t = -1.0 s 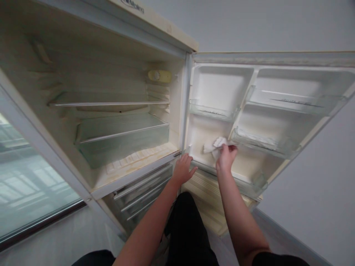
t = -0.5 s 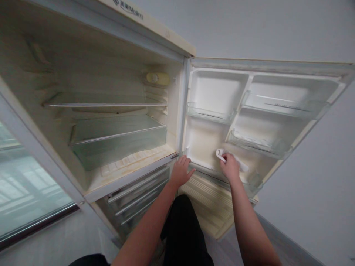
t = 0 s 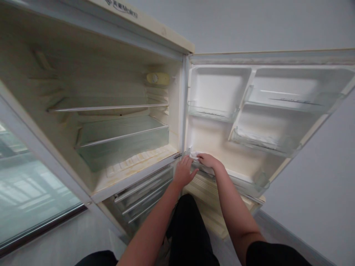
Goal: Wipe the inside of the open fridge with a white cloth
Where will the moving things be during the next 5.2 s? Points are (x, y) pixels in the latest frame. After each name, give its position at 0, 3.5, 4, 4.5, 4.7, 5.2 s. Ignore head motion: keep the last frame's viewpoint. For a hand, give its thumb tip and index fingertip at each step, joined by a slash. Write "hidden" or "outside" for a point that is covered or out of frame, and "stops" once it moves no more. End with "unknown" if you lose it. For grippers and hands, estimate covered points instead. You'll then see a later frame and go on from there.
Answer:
white cloth: (197, 160) hidden hidden (172, 228) (155, 237) (143, 240)
upper fridge door: (250, 122) (217, 132) stops
left hand: (198, 169)/(194, 163) outside outside (169, 261)/(160, 223) (149, 241)/(154, 230) (148, 225)/(149, 233)

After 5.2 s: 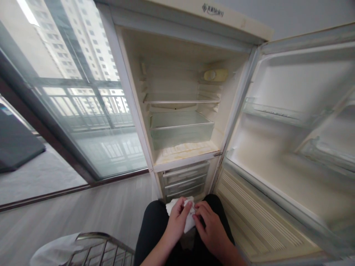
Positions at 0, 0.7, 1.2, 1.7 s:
white cloth: (186, 212) (204, 219) (189, 223) (188, 223)
left hand: (192, 202)/(190, 209) (197, 209)/(194, 214) (199, 213)/(199, 217) (195, 205)/(192, 210)
right hand: (195, 219)/(192, 219) (215, 199)/(213, 203) (242, 183)/(245, 176) (196, 220)/(193, 221)

